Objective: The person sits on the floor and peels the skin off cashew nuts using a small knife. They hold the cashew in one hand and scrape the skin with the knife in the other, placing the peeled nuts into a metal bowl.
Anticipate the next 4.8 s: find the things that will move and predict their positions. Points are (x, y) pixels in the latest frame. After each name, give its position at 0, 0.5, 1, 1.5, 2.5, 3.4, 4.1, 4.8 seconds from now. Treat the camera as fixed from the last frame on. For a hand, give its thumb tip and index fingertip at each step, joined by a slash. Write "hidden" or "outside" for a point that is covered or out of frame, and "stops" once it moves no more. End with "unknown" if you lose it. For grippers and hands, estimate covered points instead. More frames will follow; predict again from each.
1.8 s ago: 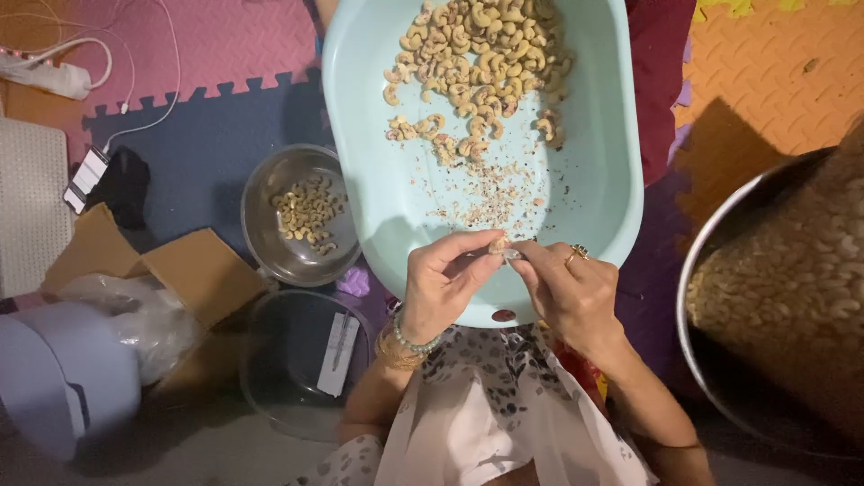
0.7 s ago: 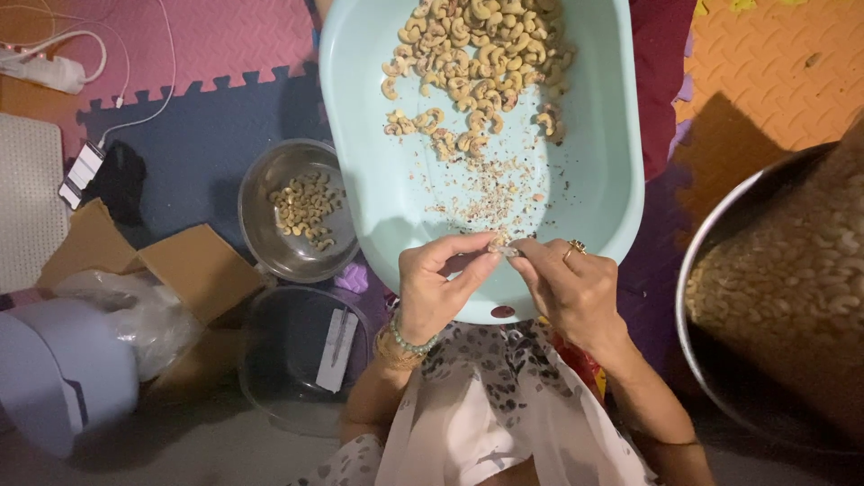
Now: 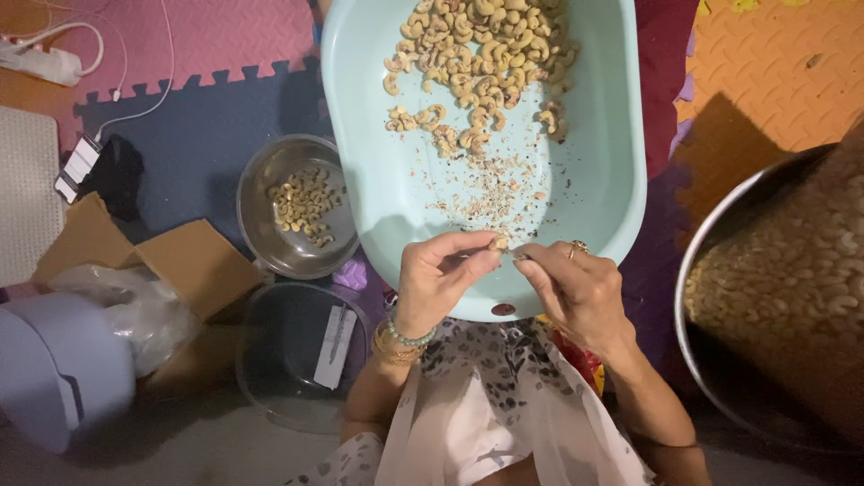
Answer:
small knife: (520, 255) (516, 250) (531, 233) (542, 237) (516, 252) (526, 223) (542, 243) (510, 257)
left hand: (496, 259)/(493, 238) (495, 261)/(493, 239) (494, 257)/(488, 236) (501, 257)/(500, 242) (493, 251)/(484, 234) (500, 261)/(484, 246) (511, 269)/(506, 237) (495, 254)/(486, 226)
right hand: (523, 262)/(519, 256) (522, 252)/(519, 247) (536, 235)/(527, 235) (516, 251)/(510, 244) (519, 260)/(514, 242) (532, 228)/(521, 224) (523, 250)/(514, 245) (515, 264)/(508, 252)

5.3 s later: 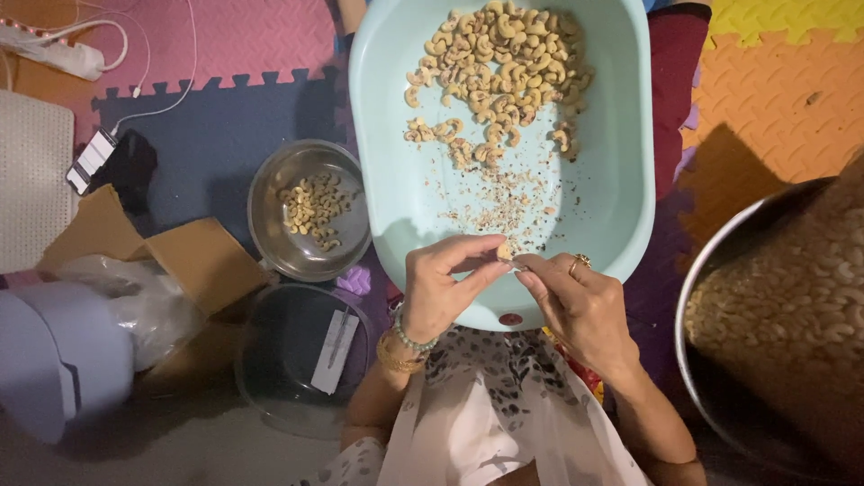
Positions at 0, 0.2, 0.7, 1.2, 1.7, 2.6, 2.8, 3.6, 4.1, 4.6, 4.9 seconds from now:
small knife: (520, 266) (520, 266) (520, 263) (519, 264) (533, 242) (525, 238) (527, 238) (543, 238) (540, 245) (527, 256) (526, 255)
cashew nut: (505, 251) (503, 253) (499, 251) (502, 251) (476, 247) hidden hidden hidden hidden hidden hidden
cashew nut: (417, 128) (417, 128) (417, 128) (417, 128) (417, 128) (410, 90) (409, 85) (508, 238) stops
left hand: (506, 264)/(501, 238) (504, 267)/(498, 239) (500, 264)/(498, 238) (502, 264)/(500, 239) (483, 258)/(478, 238) (406, 110)/(420, 102) (404, 102)/(411, 116) (490, 241)/(508, 230) (494, 241)/(508, 229) stops
right hand: (527, 273)/(519, 265) (526, 274)/(521, 264) (526, 271)/(520, 263) (523, 271)/(516, 261) (540, 250)/(537, 242) (535, 249)/(534, 239) (532, 248)/(533, 239) (517, 247)/(523, 221) (554, 240)/(533, 233) (534, 266)/(522, 254) (533, 264)/(521, 254)

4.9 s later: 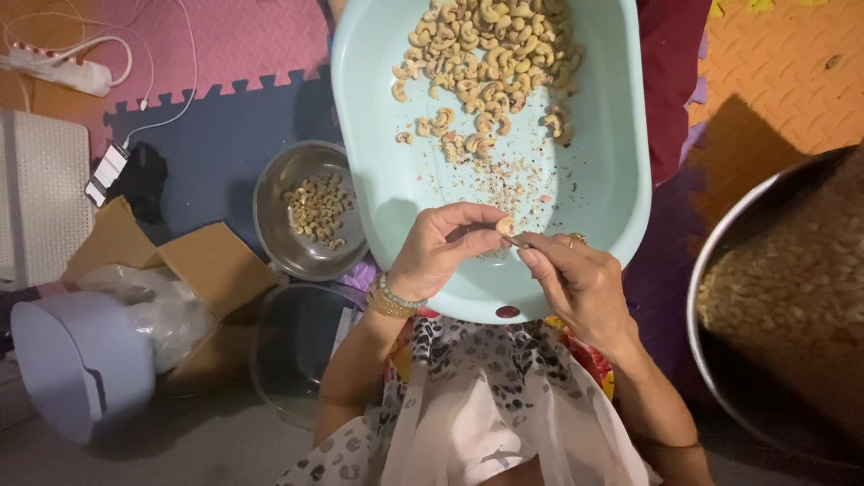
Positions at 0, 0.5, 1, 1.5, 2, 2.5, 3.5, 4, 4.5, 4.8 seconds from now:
right hand: (526, 252)/(515, 243) (526, 247)/(517, 237) (525, 247)/(512, 229) (523, 243)/(512, 223) (526, 248)/(513, 229) (527, 256)/(513, 244) (526, 247)/(515, 225) (520, 253)/(511, 234) (527, 251)/(518, 237) (522, 255)/(512, 240)

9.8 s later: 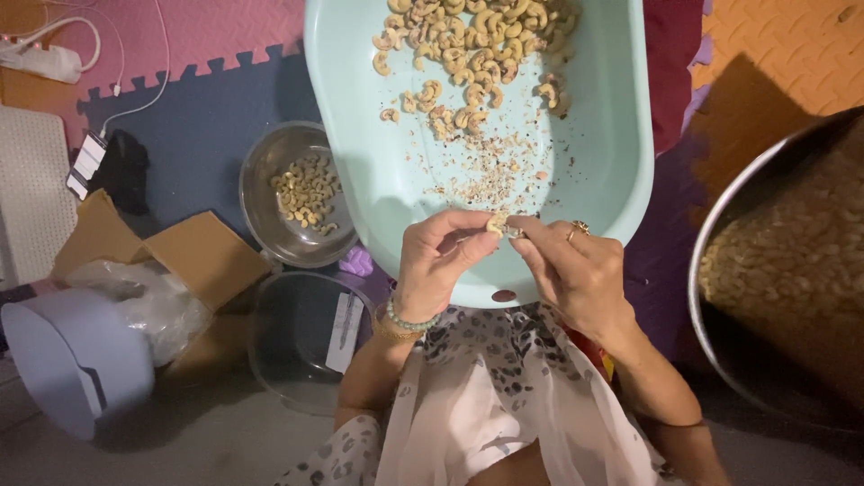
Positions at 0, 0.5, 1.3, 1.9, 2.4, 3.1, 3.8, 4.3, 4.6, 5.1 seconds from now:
small knife: (514, 232) (513, 228) (517, 236) (515, 239) (517, 245) (519, 232) (541, 238) (519, 249) stops
left hand: (496, 239)/(490, 221) (496, 240)/(490, 223) (485, 233)/(489, 214) (483, 236)/(496, 222) (484, 240)/(495, 224) (502, 243)/(494, 225) (484, 252)/(487, 237) (490, 242)/(497, 226) (485, 235)/(494, 219) (483, 233)/(495, 220)
right hand: (520, 235)/(512, 224) (524, 229)/(516, 214) (523, 242)/(512, 230) (521, 244)/(512, 231) (528, 250)/(512, 239) (532, 235)/(527, 221) (548, 240)/(541, 229) (531, 253)/(513, 243) stops

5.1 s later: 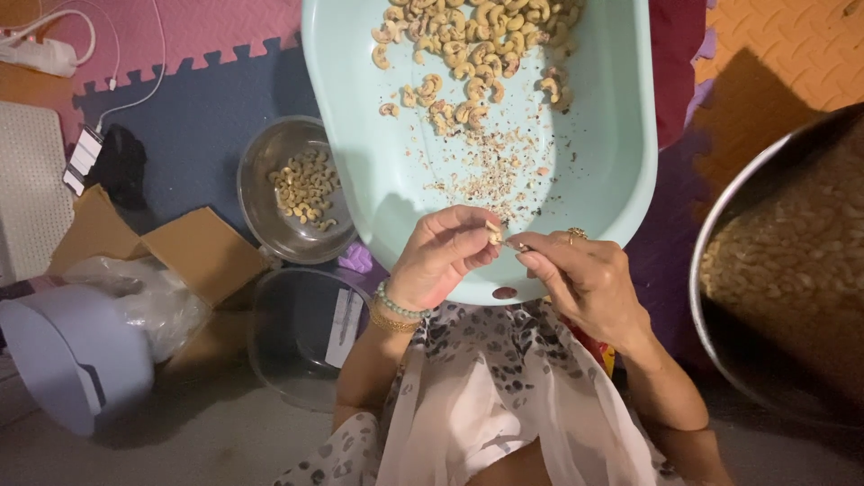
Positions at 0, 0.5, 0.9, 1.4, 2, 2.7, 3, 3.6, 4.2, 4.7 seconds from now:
small knife: (518, 247) (516, 245) (513, 241) (514, 244) (509, 244) (505, 240) (522, 233) (523, 239) (538, 235) (516, 250)
right hand: (534, 254)/(518, 242) (527, 249)/(513, 240) (520, 245)/(515, 236) (522, 247)/(507, 239) (518, 247)/(507, 234) (516, 241)/(506, 222) (523, 238)/(508, 225) (521, 242)/(513, 234) (542, 242)/(532, 228) (522, 258)/(511, 245)

